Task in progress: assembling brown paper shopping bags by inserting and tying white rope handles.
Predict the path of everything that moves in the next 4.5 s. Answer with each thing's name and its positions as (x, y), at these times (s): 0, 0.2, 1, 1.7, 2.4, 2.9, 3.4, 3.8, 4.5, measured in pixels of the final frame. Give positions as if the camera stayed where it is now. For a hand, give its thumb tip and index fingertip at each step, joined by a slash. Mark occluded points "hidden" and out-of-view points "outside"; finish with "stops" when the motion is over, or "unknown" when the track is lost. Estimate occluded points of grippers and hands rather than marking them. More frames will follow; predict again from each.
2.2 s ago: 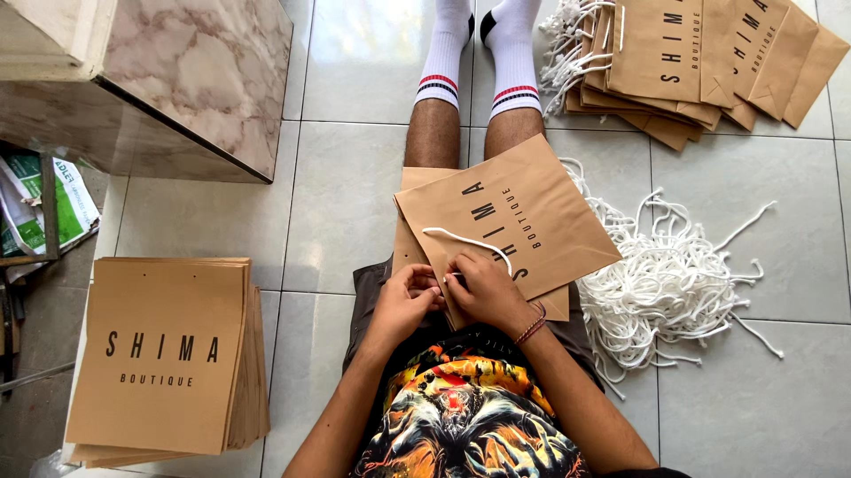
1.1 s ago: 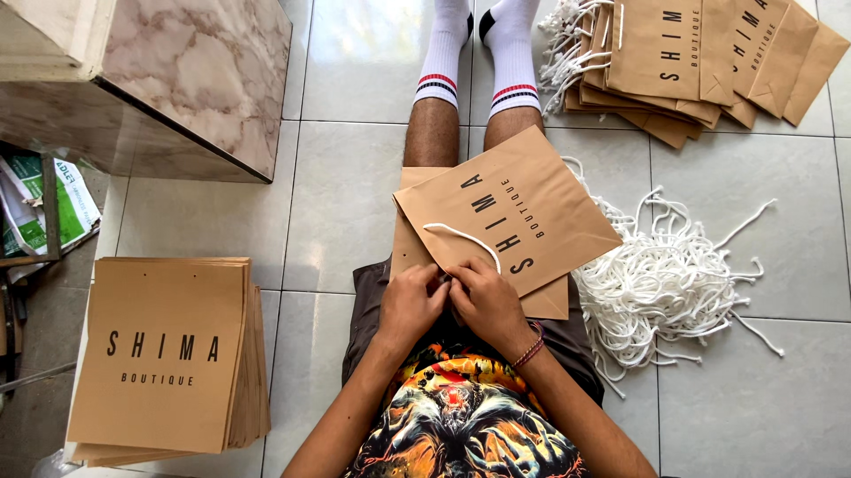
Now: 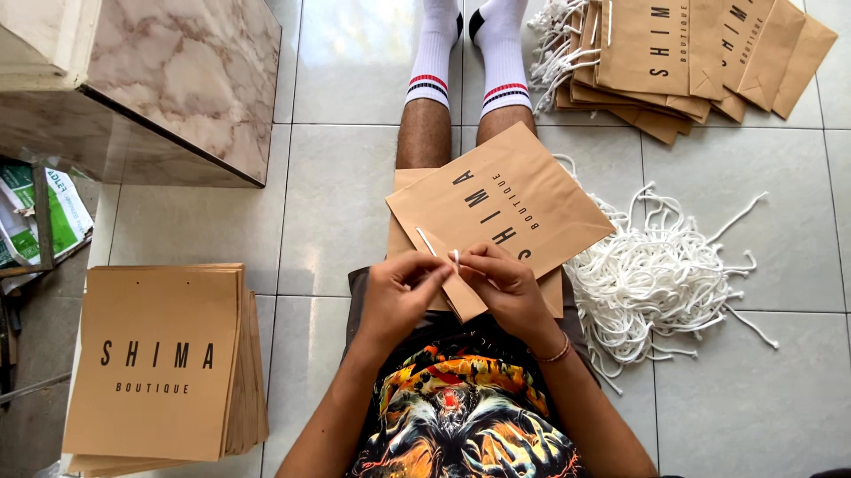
brown SHIMA paper bag: (499, 216) (500, 214) (502, 217) (501, 219) (489, 256) stops
white rope handle: (449, 259) (451, 261) (466, 267) (421, 262) (380, 230) stops
white rope handle: hidden hidden hidden hidden hidden (600, 247) (525, 276) (479, 260) (507, 226)
left hand: (455, 272)/(452, 268) (465, 272)/(461, 273) (474, 281)/(473, 277) (459, 264)/(442, 250) (372, 238)/(396, 242) (414, 268)/(401, 258) (486, 292)/(484, 257) (421, 264)/(422, 255) (427, 273)/(408, 256)
right hand: (458, 273)/(447, 262) (454, 276)/(450, 264) (476, 272)/(474, 270) (491, 241)/(488, 229) (579, 230)/(573, 216) (594, 240)/(597, 239) (471, 278)/(469, 270) (498, 267)/(488, 260) (433, 279)/(431, 274)

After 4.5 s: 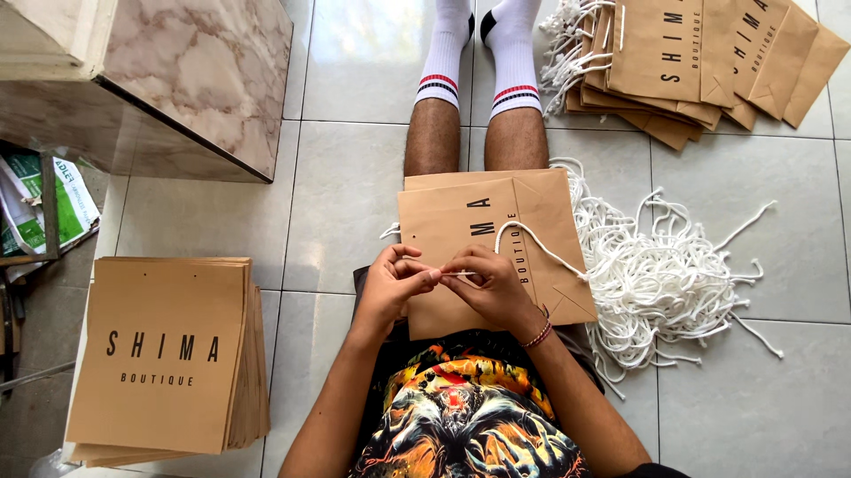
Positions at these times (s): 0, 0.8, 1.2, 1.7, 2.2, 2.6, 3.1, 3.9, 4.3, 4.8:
brown SHIMA paper bag: (495, 250) (500, 252) (501, 250) stops
white rope handle: (519, 227) (527, 212) (519, 215) (523, 220) (521, 221) (453, 241) (436, 241) (444, 239) (447, 237) (432, 241)
left hand: (436, 272)/(417, 255) (412, 248)/(408, 231) (413, 227)/(418, 231) (422, 245)/(425, 242) (424, 251)/(421, 244) (382, 232)/(395, 228) (421, 239)/(422, 231) (447, 253)/(448, 248) (453, 247)/(452, 245) (431, 259)/(419, 231)
right hand: (443, 278)/(441, 273) (421, 234)/(426, 232) (420, 249)/(418, 241) (436, 256)/(426, 244) (435, 254)/(426, 238) (427, 256)/(427, 237) (455, 246)/(439, 244) (450, 248)/(448, 239) (456, 240)/(451, 242) (441, 246)/(441, 241)

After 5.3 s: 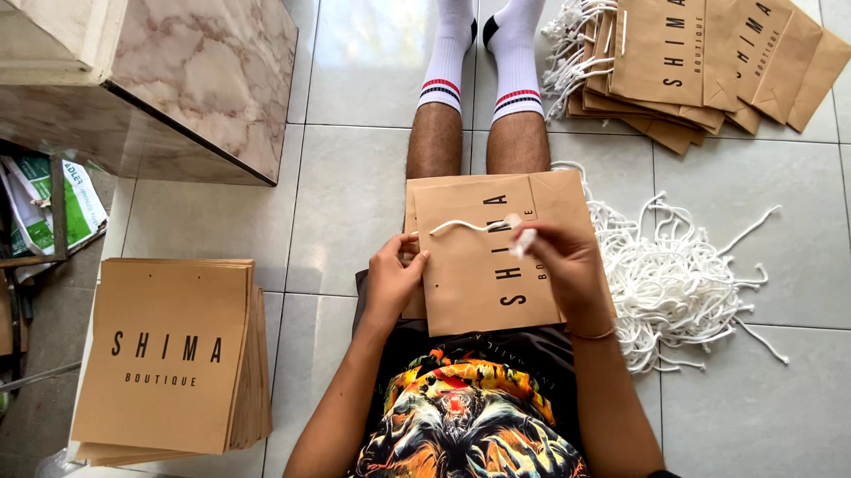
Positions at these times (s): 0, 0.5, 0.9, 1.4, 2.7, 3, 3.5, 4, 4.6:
brown SHIMA paper bag: (509, 252) (514, 251) (514, 251) (514, 251) (517, 246) (518, 241) (520, 237) stops
white rope handle: (479, 227) (481, 231) (488, 227) (487, 229) (481, 234) (485, 233) (487, 234) (449, 258) (461, 254)
left hand: (426, 254)/(417, 238) (458, 272)/(459, 258) (454, 270)/(451, 248) (439, 281)/(431, 273) (441, 287)/(436, 291) (442, 285)/(442, 285) (443, 289)/(441, 288) (437, 271)/(444, 258) (464, 269)/(466, 266)
right hand: (527, 242)/(521, 223) (480, 266)/(474, 263) (458, 274)/(458, 265) (447, 279)/(447, 279) (450, 294)/(440, 286) (451, 292)/(444, 283) (454, 289)/(448, 281) (441, 292)/(441, 251) (463, 272)/(460, 254)

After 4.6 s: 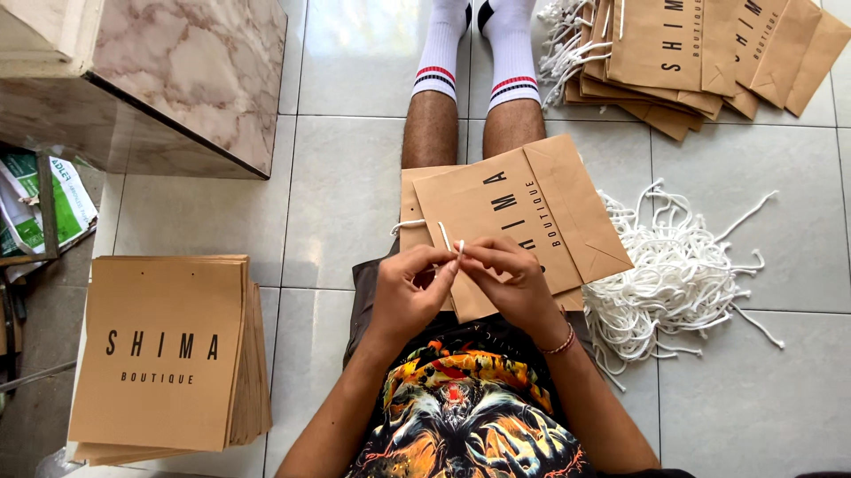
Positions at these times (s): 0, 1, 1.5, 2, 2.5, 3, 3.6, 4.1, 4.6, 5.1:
brown SHIMA paper bag: (521, 226) (533, 224) (527, 223) (520, 235) (527, 237) (522, 233) (483, 223) (668, 104) (729, 57) (729, 57)
brown SHIMA paper bag: (412, 231) (412, 231) (412, 231) (412, 231) (412, 231) (412, 231) (412, 231) (412, 231) (412, 231) (481, 234)
white rope handle: (408, 224) (408, 224) (408, 224) (410, 224) (411, 224) (414, 220) (384, 272) (519, 143) (642, 50) (642, 50)
white rope handle: (456, 247) (470, 256) (449, 254) (440, 293) (431, 281) (443, 254) (407, 238) (562, 80) (647, 40) (647, 40)
left hand: (459, 262)/(461, 259) (475, 271)/(471, 267) (444, 260)/(419, 266) (433, 245)/(430, 238) (405, 239)/(389, 239) (440, 276)/(442, 270) (516, 470)/outside unknown
right hand: (458, 265)/(455, 247) (480, 262)/(477, 260) (449, 293)/(461, 262) (464, 293)/(449, 282) (460, 283)/(454, 279) (454, 303)/(459, 301) (539, 264)/(575, 234) (737, 186)/(767, 184) (574, 255)/(588, 237) (605, 223)/(617, 213)

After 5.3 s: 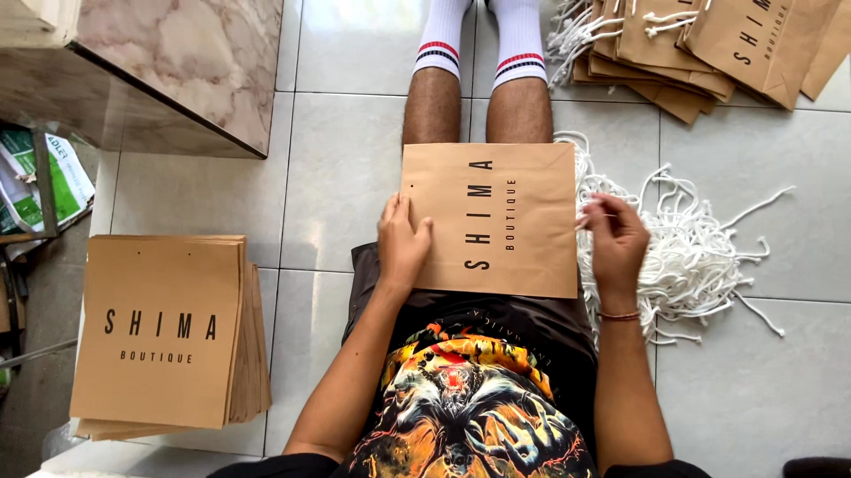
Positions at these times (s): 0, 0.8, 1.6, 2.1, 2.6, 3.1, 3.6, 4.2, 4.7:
brown SHIMA paper bag: (488, 219) (505, 217) (497, 225) (501, 225) (501, 225) (498, 228) (504, 226) stops
white rope handle: (585, 220) (538, 244) (534, 246) (536, 244) (535, 244) (518, 228) (520, 220) (522, 231) (522, 228)
left hand: (429, 223)/(407, 198) (427, 219)/(440, 230) (415, 232)/(404, 212) (449, 249)/(454, 233) (445, 254)/(436, 234) (407, 231)/(398, 210) (414, 225)/(409, 204) (416, 217)/(417, 215) (419, 223)/(417, 220)
right hand: (591, 205)/(590, 196) (431, 253)/(457, 222) (463, 238)/(449, 224) (452, 253)/(454, 236) (447, 256)/(448, 254) (431, 219)/(433, 218) (422, 208)/(427, 204) (427, 223)/(416, 213) (429, 222)/(420, 209)

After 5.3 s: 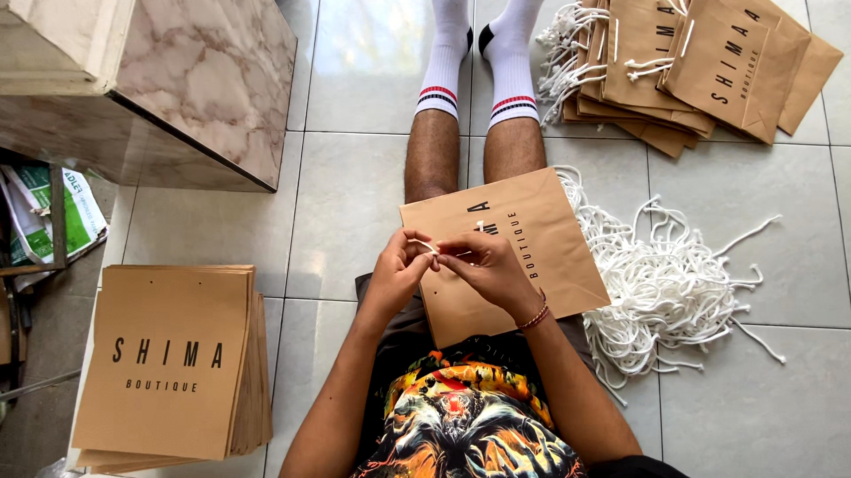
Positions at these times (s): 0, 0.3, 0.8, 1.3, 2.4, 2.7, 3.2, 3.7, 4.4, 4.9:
white rope handle: (428, 247) (448, 261) (451, 248) (449, 244) (522, 209) (463, 243) (468, 238) (474, 238) (484, 241) (482, 242)
left hand: (429, 257)/(435, 241) (433, 249)/(434, 240) (443, 248)/(442, 252) (450, 250)/(449, 243) (417, 254)/(407, 238) (427, 245)/(438, 233) (449, 269)/(446, 259) (439, 272)/(426, 256) (418, 276)/(419, 264) (425, 274)/(427, 265)
right hand: (439, 260)/(437, 245) (458, 249)/(448, 237) (446, 248)/(444, 249) (455, 241)/(453, 240) (606, 210)/(606, 190) (461, 270)/(464, 252) (475, 268)/(469, 255) (441, 276)/(442, 269) (439, 276)/(442, 273) (432, 286)/(434, 279)

